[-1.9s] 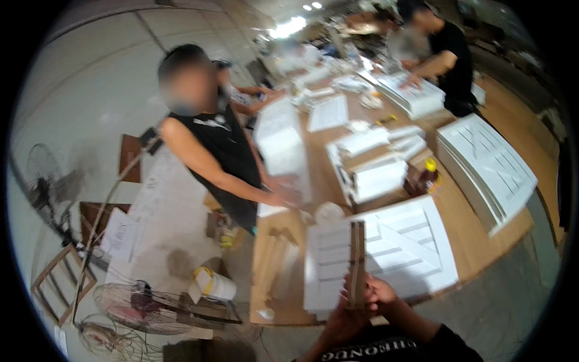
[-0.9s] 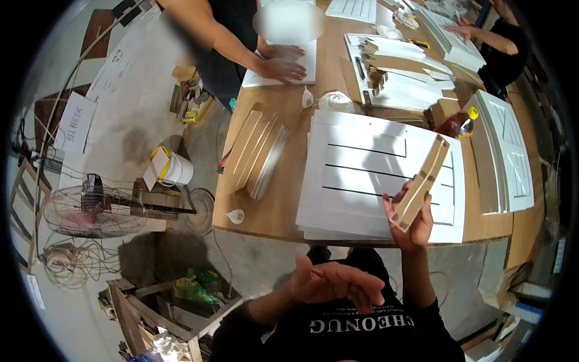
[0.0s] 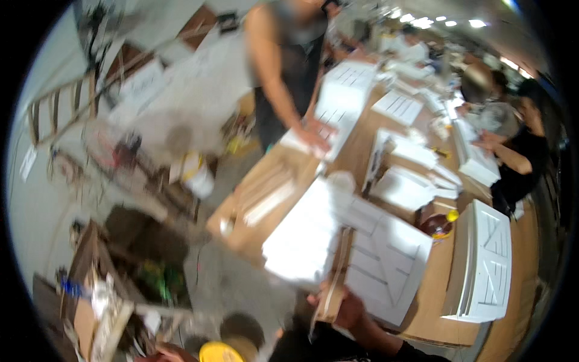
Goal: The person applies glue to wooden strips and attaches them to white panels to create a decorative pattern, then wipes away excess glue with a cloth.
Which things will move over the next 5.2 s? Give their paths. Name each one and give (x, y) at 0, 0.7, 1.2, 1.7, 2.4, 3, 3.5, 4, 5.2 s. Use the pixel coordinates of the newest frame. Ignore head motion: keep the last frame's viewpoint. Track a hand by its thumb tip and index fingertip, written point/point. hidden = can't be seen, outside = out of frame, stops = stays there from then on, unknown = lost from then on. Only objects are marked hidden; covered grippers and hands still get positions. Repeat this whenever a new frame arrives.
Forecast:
wooden strip with one white face: (337, 274) (330, 270) (324, 279) (286, 317) (299, 305) (350, 236) (354, 239) (353, 240) (356, 243)
left hand: (206, 328)/(195, 307) (185, 316)/(192, 300) (218, 319)/(233, 312) (255, 314)/(284, 306) (287, 307)/(306, 295) (347, 250)/(342, 232) (351, 252)/(345, 235) stops
right hand: (343, 288)/(324, 282) (339, 287)/(322, 275) (331, 298)/(312, 287) (307, 326)/(278, 322) (315, 318)/(292, 314) (380, 236)/(386, 218) (372, 240)/(382, 218) (373, 240)/(380, 218) (374, 241)/(373, 225)

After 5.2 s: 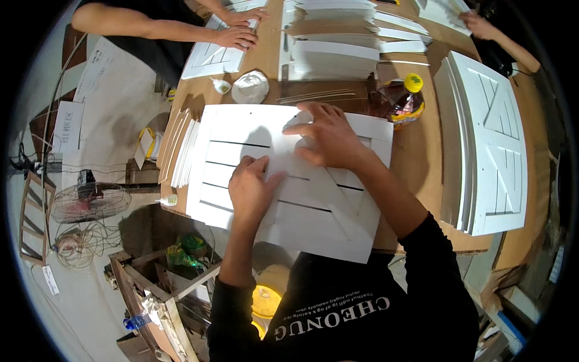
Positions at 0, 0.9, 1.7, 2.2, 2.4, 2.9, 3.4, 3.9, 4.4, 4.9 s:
wooden strip with one white face: (279, 165) (275, 182) (273, 176) (272, 176) (268, 185) (283, 152) (289, 165) (274, 167) (280, 168) (289, 175)
white slatted door panel: (289, 176) (284, 180) (286, 177) (287, 177) (276, 181) (288, 163) (288, 163) (288, 163) (288, 163) (289, 180)
left hand: (279, 177)/(265, 160) (260, 218)/(251, 211) (263, 221)/(247, 211) (265, 222)/(249, 211) (265, 220)/(248, 204) (288, 217)/(275, 203) (279, 211)/(271, 193) (270, 203)/(258, 187) (280, 136)/(286, 90) (289, 142)/(306, 111)
right hand: (303, 151)/(290, 132) (288, 161)/(291, 131) (283, 153)/(298, 105) (284, 157)/(297, 108) (280, 157)/(295, 107) (386, 243)/(455, 165) outside/(403, 361) (263, 221)/(270, 200) (268, 220)/(282, 204) (282, 217)/(316, 162)

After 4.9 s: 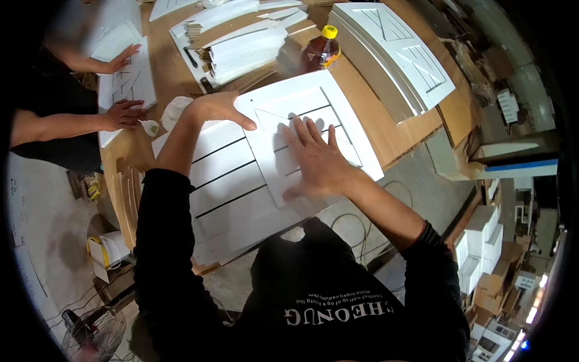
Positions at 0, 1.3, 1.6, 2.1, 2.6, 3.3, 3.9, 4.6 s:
wooden strip with one white face: (265, 163) (268, 158) (239, 173) (253, 163) (244, 175) (264, 152) (265, 159) (265, 147)
white slatted door panel: (270, 165) (273, 158) (273, 158) (273, 158) (273, 158) (265, 152) (265, 161) (273, 151)
left hand: (252, 129)/(243, 104) (254, 140)/(221, 116) (263, 158)/(219, 148) (314, 142)/(173, 145) (245, 237)/(188, 255) (307, 217)/(281, 186) (251, 151)/(242, 132) (231, 124)/(237, 83)
right hand: (291, 194)/(290, 127) (253, 159)/(244, 114) (218, 169)/(198, 151) (219, 171)/(195, 156) (220, 172)/(193, 159) (270, 118)/(259, 80) (271, 128)/(265, 96) (262, 162)/(289, 106)

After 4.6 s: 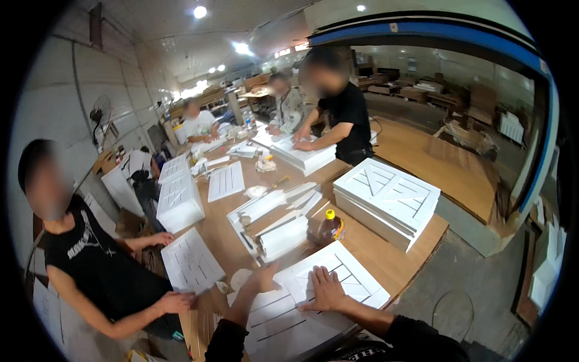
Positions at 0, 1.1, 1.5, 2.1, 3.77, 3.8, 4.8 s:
left hand: (277, 288)/(277, 261) (287, 287)/(292, 274) (286, 288)/(292, 274) (288, 286)/(289, 280) stops
right hand: (300, 309)/(313, 271) (302, 313)/(318, 275) (304, 313)/(319, 277) (303, 313)/(315, 276) (302, 313)/(315, 279) (302, 314)/(315, 280) (308, 280)/(301, 256)

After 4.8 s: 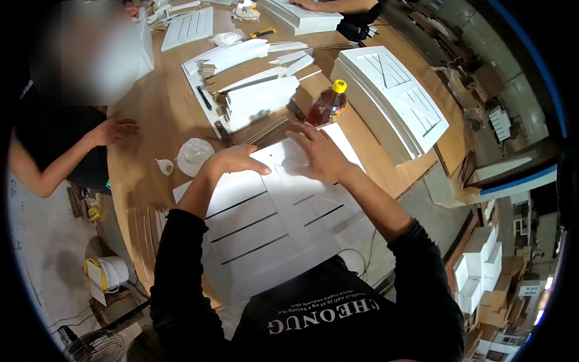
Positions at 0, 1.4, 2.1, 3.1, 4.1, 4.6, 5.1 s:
wooden strip with one white face: (285, 204) (286, 199) (283, 203) (283, 203) (288, 207) (276, 201) (273, 199)
white slatted door panel: (285, 207) (285, 202) (283, 204) (283, 204) (280, 209) (271, 202) (271, 200)
left hand: (269, 175)/(261, 157) (266, 150)/(249, 131) (251, 193)/(254, 181) (302, 237)/(289, 218) (319, 261)/(309, 238) (298, 258)/(294, 241) (296, 258)/(297, 243)
right hand: (295, 170)/(293, 134) (287, 166)/(277, 139) (298, 351)/(272, 343) (313, 180)/(311, 170) (273, 188)/(276, 145) (254, 177)/(267, 136) (254, 173)/(268, 141)

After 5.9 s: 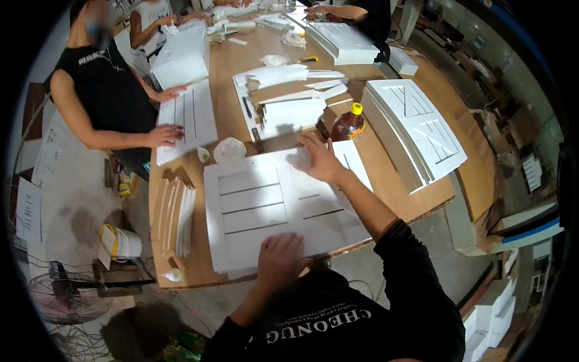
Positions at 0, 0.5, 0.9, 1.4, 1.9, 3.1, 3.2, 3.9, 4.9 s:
wooden strip with one white face: (290, 199) (296, 203) (295, 200) (296, 200) (304, 200) (289, 199) (289, 199) (299, 199) (308, 183)
white slatted door panel: (287, 203) (294, 208) (294, 205) (295, 205) (302, 204) (293, 200) (291, 202) (294, 202) (335, 180)
small white glue bottle: (173, 274) (173, 274) (173, 274) (173, 274) (173, 274) (173, 274) (173, 274) (168, 266) (269, 181)
left hand: (308, 261)/(300, 238) (319, 261)/(312, 236) (318, 260)/(313, 236) (316, 258)/(312, 234) (315, 252)/(317, 237) (188, 283)/(169, 288) (185, 281)/(164, 289) (175, 263)/(172, 260) (267, 193)/(258, 184)
right hand: (294, 166)/(300, 140) (306, 178)/(306, 154) (305, 177)/(305, 154) (302, 172)/(304, 154) (309, 172)/(306, 154) (357, 186)/(366, 160) (350, 188)/(362, 162) (356, 187)/(363, 175) (392, 204)/(377, 153)

